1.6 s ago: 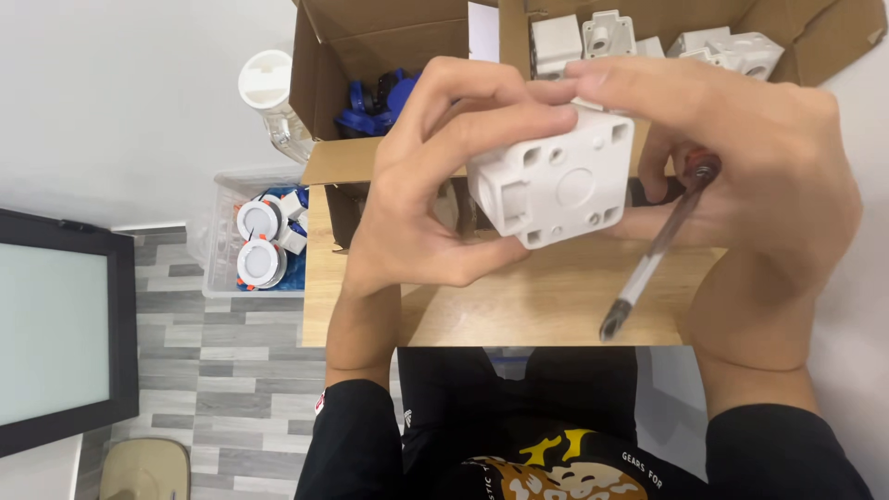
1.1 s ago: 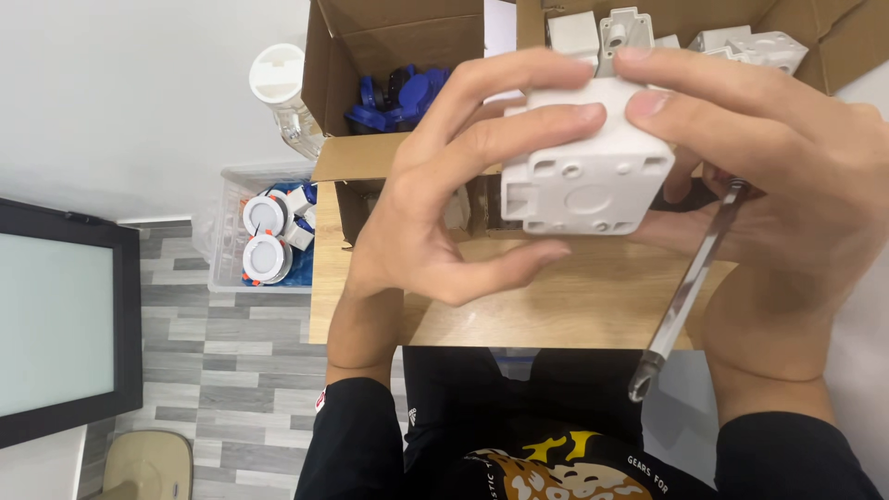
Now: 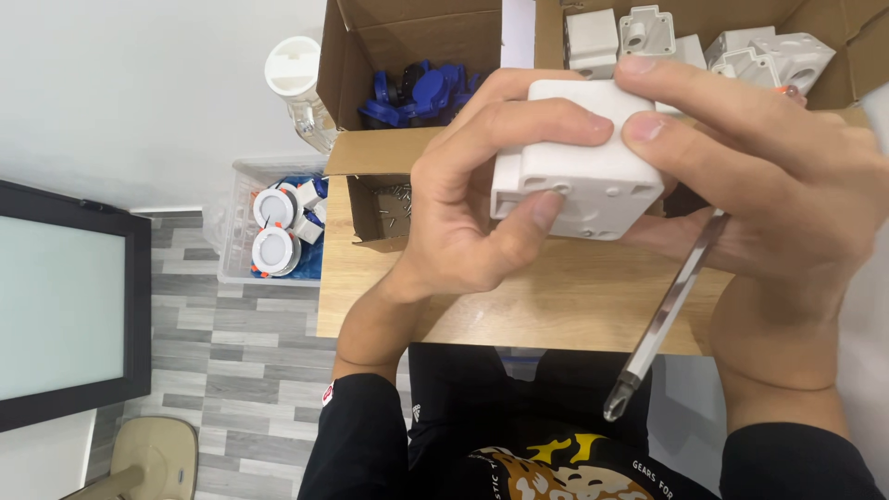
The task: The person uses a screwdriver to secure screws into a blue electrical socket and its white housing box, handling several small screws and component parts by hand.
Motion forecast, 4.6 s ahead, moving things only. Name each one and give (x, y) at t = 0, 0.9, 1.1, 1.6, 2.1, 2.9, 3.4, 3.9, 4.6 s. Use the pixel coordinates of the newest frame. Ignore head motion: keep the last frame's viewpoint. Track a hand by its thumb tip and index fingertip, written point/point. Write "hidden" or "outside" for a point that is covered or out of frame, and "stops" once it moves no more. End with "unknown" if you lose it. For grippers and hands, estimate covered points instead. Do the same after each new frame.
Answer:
white plastic housing box: (578, 160) (572, 165) (573, 165) (571, 166) (568, 166) (562, 165) (560, 164) (586, 141) (571, 127)
orange-handled screwdriver: (702, 247) (696, 255) (696, 256) (697, 256) (694, 256) (689, 251) (687, 250) (727, 228) (789, 233)
left hand: (558, 195)/(590, 130) (555, 203)/(592, 147) (556, 205)/(593, 148) (556, 205)/(593, 150) (551, 201)/(590, 145) (546, 199)/(584, 145) (549, 197)/(581, 141) (577, 229)/(558, 62) (615, 222)/(511, 119)
right hand: (599, 203)/(643, 122) (579, 209)/(640, 141) (587, 206)/(639, 143) (602, 199)/(638, 147) (584, 200)/(629, 147) (604, 192)/(618, 151) (595, 203)/(617, 147) (566, 175)/(661, 69) (632, 195)/(625, 31)

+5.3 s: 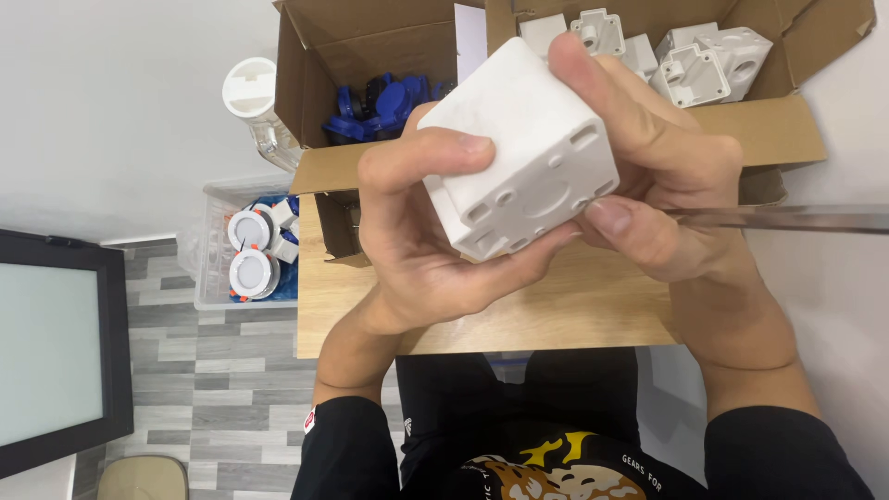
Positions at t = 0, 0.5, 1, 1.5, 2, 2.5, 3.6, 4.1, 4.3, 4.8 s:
white plastic housing box: (518, 149) (520, 152) (519, 152) (515, 152) (515, 148) (513, 146) (512, 144) (507, 142) (506, 141) (527, 130)
orange-handled screwdriver: (736, 218) (735, 225) (731, 219) (728, 211) (727, 204) (726, 198) (713, 189) (716, 194) (716, 200) (770, 147)
left hand: (566, 240)/(469, 158) (570, 246)/(468, 162) (572, 241)/(471, 166) (569, 237)/(473, 166) (568, 235)/(473, 161) (567, 227)/(480, 157) (567, 216)/(483, 152) (563, 212)/(478, 149) (561, 215)/(477, 142) (537, 223)/(492, 92)
right hand: (592, 201)/(573, 53) (587, 208)/(575, 57) (588, 205)/(573, 58) (585, 204)/(573, 58) (586, 196)/(571, 55) (584, 185)/(571, 52) (574, 183)/(557, 48) (575, 177)/(557, 44) (581, 183)/(555, 45) (624, 112)/(619, 99)

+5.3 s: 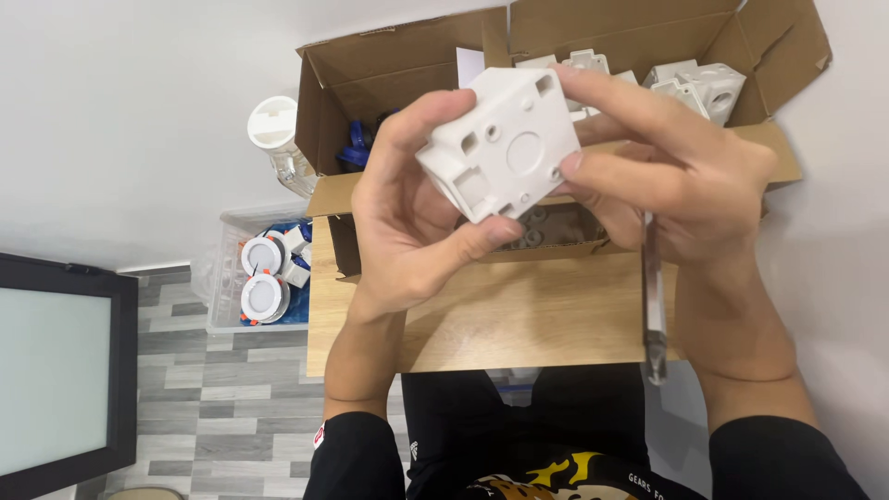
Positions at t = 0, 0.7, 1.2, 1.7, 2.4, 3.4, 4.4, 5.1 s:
white plastic housing box: (501, 143) (504, 169) (505, 179) (502, 183) stops
orange-handled screwdriver: (650, 243) (677, 272) (683, 280) (684, 281) (682, 281) (677, 281) (664, 281) (663, 281)
left hand: (510, 229)/(458, 102) (537, 265)/(459, 159) (545, 269)/(458, 181) (548, 269)/(457, 190) (548, 278)/(461, 195) (545, 277)/(462, 192) (540, 278)/(457, 188) (537, 281)/(458, 186)
right hand: (565, 158)/(570, 158) (595, 176)/(586, 188) (620, 174)/(597, 193) (622, 173)/(599, 196) (627, 174)/(598, 202) (620, 188)/(593, 199) (610, 173)/(585, 199) (605, 178)/(584, 198)

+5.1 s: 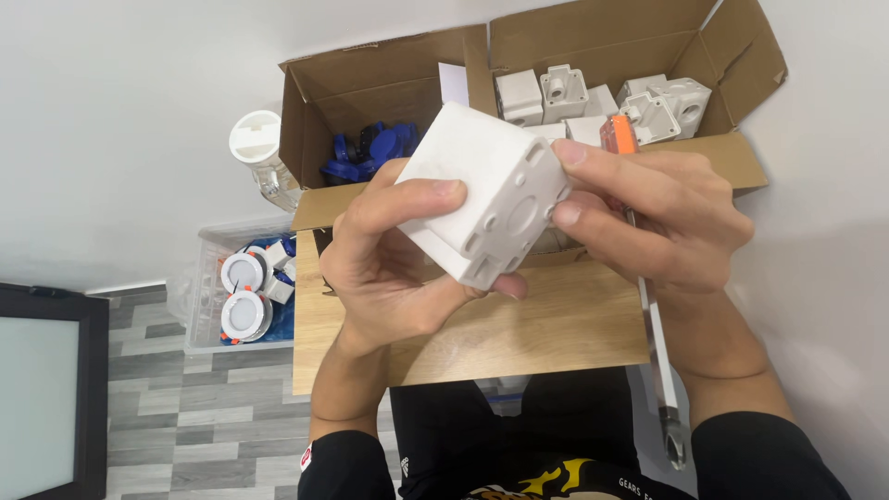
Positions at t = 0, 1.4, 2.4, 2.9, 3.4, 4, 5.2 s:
white plastic housing box: (483, 194) (468, 116) (610, 79) (608, 82) (608, 82) (608, 82) hidden
orange-handled screwdriver: (645, 282) (763, 175) (741, 122) (731, 98) (729, 100) (640, 165) (559, 299)
left hand: (525, 285)/(446, 194) (484, 182)/(462, 121) (496, 159)/(466, 155) (447, 215)/(439, 198) (488, 197)/(505, 195) (474, 191)/(485, 179) (282, 282)/(291, 284)
right hand: (585, 184)/(566, 204) (687, 90)/(660, 89) (664, 60)/(661, 71) (704, 122)/(699, 105) (712, 142)/(698, 126) (588, 215)/(605, 189) (534, 308)/(513, 297)

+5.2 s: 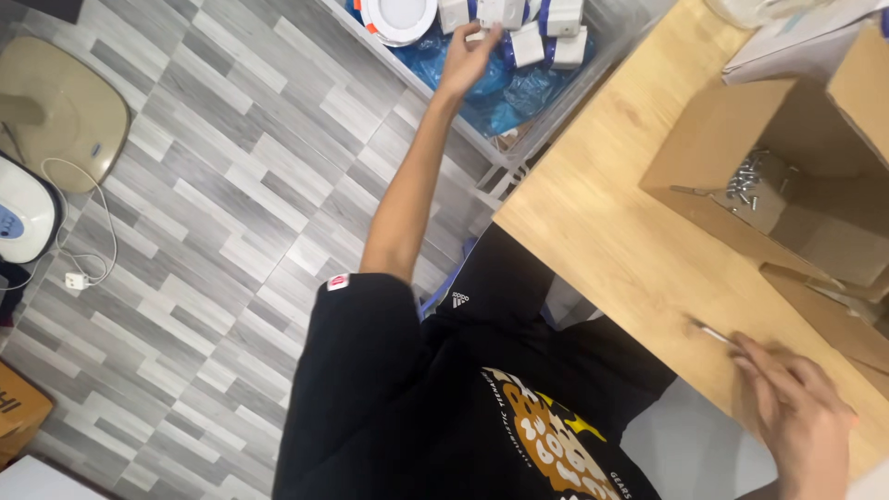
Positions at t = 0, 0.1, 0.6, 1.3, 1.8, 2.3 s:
orange-handled screwdriver: (785, 378) (795, 393) (815, 428) (844, 415) (885, 455) (885, 455)
blue socket in white housing: (493, 12) (506, 14) (476, 18) (435, 141) (775, 417) (772, 408)
left hand: (497, 27)/(483, 25) (501, 13)/(490, 24) outside (431, 158)/(415, 86) (737, 426)/(783, 407) (746, 403)/(776, 401)
right hand: (751, 359)/(748, 335) (775, 367)/(775, 356) (816, 416)/(808, 399) (836, 418)/(834, 419) (730, 412)/(821, 400) (726, 400)/(795, 385)

